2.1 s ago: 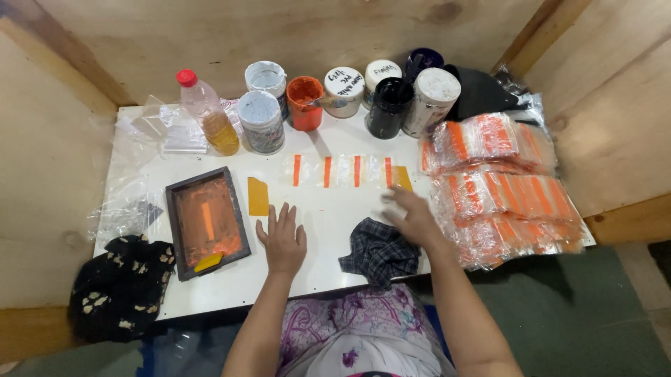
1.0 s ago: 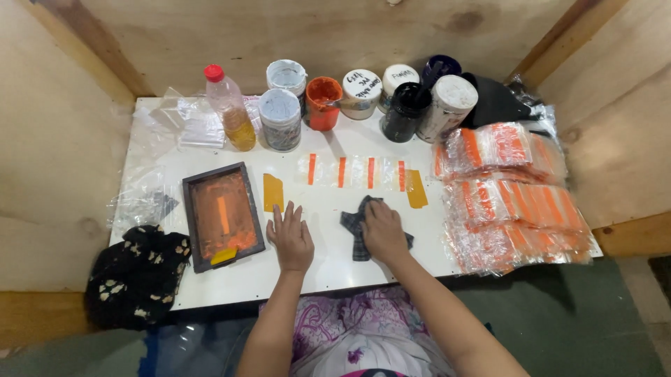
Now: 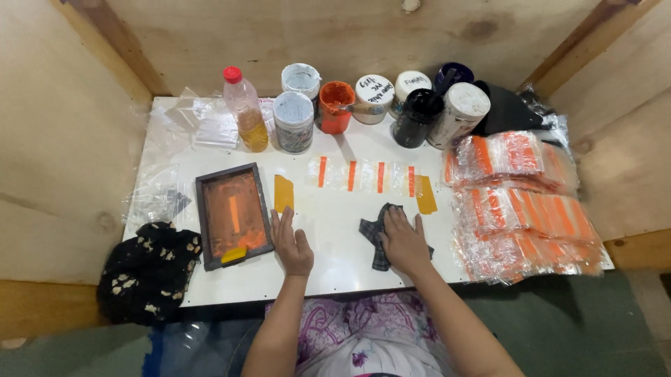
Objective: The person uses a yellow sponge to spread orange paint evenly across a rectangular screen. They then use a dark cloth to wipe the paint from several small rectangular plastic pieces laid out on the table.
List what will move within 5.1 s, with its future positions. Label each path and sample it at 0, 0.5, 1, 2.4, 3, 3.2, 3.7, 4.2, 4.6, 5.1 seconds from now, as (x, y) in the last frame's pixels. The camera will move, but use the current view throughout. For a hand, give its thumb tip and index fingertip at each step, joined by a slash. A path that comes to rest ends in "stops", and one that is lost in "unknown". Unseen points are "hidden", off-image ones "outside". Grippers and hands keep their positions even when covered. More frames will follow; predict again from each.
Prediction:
dark plaid cloth: (390, 239) (314, 220) (343, 253) (366, 236) (371, 236) (377, 242) (365, 250) (366, 250) (410, 229) (408, 229)
left hand: (298, 232)/(292, 210) (299, 233)/(289, 210) (310, 223)/(303, 211) (350, 216)/(350, 210) (377, 238)/(378, 233) (373, 230)/(378, 227) (363, 194)/(340, 179) (361, 206)/(338, 191) (313, 195)/(311, 182) (301, 185)/(302, 186)
right hand: (381, 232)/(385, 214) (293, 225)/(292, 199) (328, 252)/(319, 231) (383, 198)/(381, 191) (384, 208)/(379, 202) (380, 215)/(385, 201) (374, 227)/(371, 220) (380, 227)/(372, 217) (429, 213)/(423, 200) (425, 210)/(416, 199)

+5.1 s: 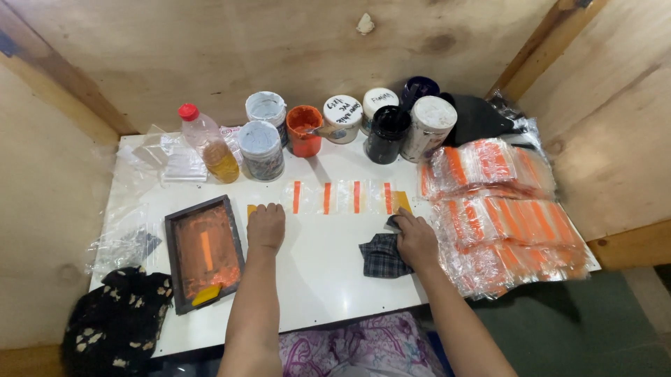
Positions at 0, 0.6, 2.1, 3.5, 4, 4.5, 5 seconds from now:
dark plaid cloth: (387, 253) (385, 253) (355, 273) (338, 276) stops
clear plastic strip with four orange stripes: (342, 197) (340, 198) (336, 211) stops
left hand: (275, 217)/(276, 217) (274, 217)/(273, 220) (288, 251)/(287, 243) (322, 265)/(306, 242) (325, 264)/(308, 242) (321, 265)/(310, 249) (318, 264)/(306, 240)
right hand: (402, 232)/(393, 221) (401, 231)/(392, 220) (359, 241)/(347, 237) (312, 234)/(306, 232) (312, 235)/(304, 223) (310, 239)/(303, 241) (318, 248)/(307, 240)

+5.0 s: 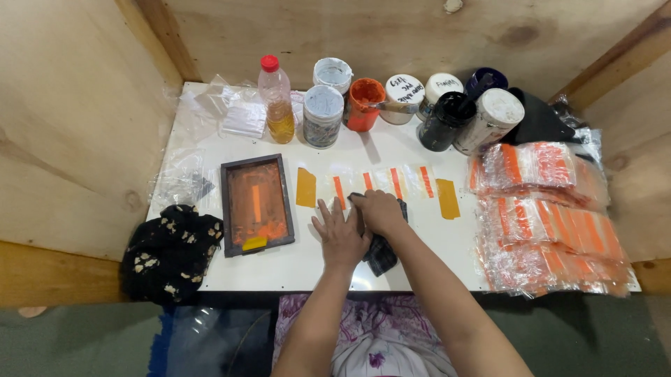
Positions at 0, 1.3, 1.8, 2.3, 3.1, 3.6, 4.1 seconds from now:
dark plaid cloth: (382, 247) (375, 241) (383, 236) (411, 251) (413, 249) (404, 236) (430, 245)
left hand: (365, 231)/(356, 207) (369, 231)/(353, 209) (373, 230)/(354, 201) (404, 233)/(384, 203) (404, 232)/(386, 201) (402, 225)/(381, 201) (418, 231)/(403, 205)
right hand: (365, 217)/(354, 208) (353, 214)/(343, 181) (374, 191)/(371, 168) (398, 212)/(393, 195) (393, 210)/(381, 204) (389, 185)/(372, 174) (425, 197)/(414, 190)

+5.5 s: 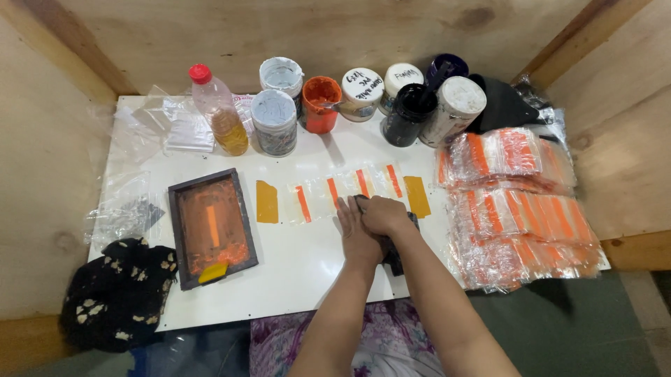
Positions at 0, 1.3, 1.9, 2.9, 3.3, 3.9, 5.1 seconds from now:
dark plaid cloth: (393, 246) (406, 241) (404, 241) (401, 241) (398, 235) (402, 235) (419, 239)
left hand: (385, 231)/(365, 207) (393, 229)/(372, 197) (393, 228)/(370, 195) (399, 227)/(378, 198) (396, 227)/(378, 200) (395, 226)/(379, 199) (418, 227)/(410, 197)
right hand: (364, 216)/(354, 203) (395, 207)/(387, 185) (386, 211)/(377, 191) (386, 204)/(370, 196) (384, 186)/(367, 182) (390, 192)/(377, 174) (411, 203)/(412, 197)

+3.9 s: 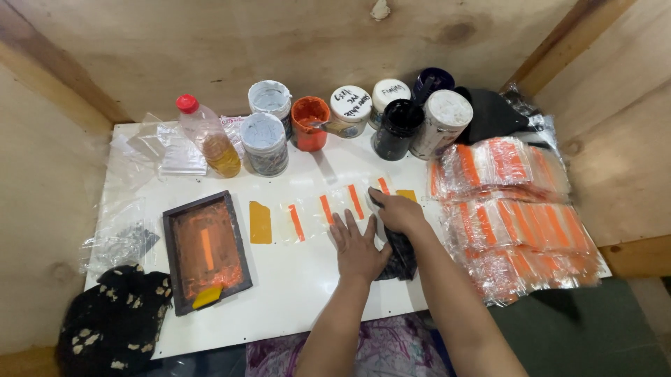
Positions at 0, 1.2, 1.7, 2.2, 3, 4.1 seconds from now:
dark plaid cloth: (397, 252) (417, 254) (418, 255) (420, 252) (417, 248) (402, 239)
left hand: (389, 245)/(372, 217) (413, 243)/(404, 213) (412, 246)/(401, 214) (415, 241)/(398, 212) (400, 235)/(391, 212) (398, 241)/(393, 230)
right hand: (383, 209)/(371, 191) (406, 218)/(407, 212) (411, 214)/(410, 209) (414, 208)/(406, 200) (387, 211)/(378, 205) (380, 208)/(373, 192)

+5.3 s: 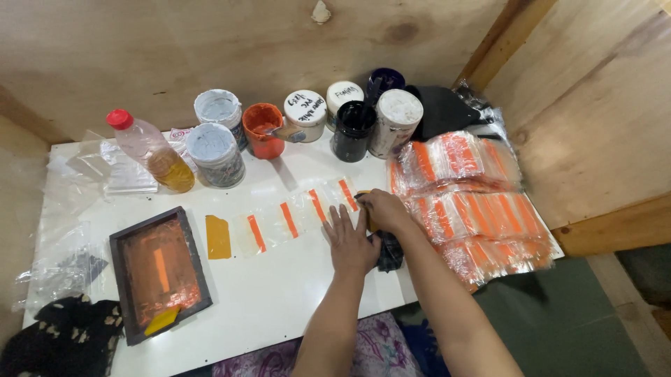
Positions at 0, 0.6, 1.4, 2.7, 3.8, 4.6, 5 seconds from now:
dark plaid cloth: (389, 246) (389, 243) (388, 243) (351, 279) (320, 289) (303, 306) (299, 305)
left hand: (377, 237)/(363, 209) (377, 235)/(362, 205) (379, 232)/(362, 207) (342, 288)/(330, 245) (303, 274)/(290, 248) (273, 249)/(279, 252) (279, 249)/(277, 263)
right hand: (366, 205)/(358, 204) (370, 199)/(361, 186) (364, 203)/(354, 199) (342, 233)/(337, 226) (294, 240)/(291, 236) (285, 260)/(277, 255) (285, 256)/(276, 254)

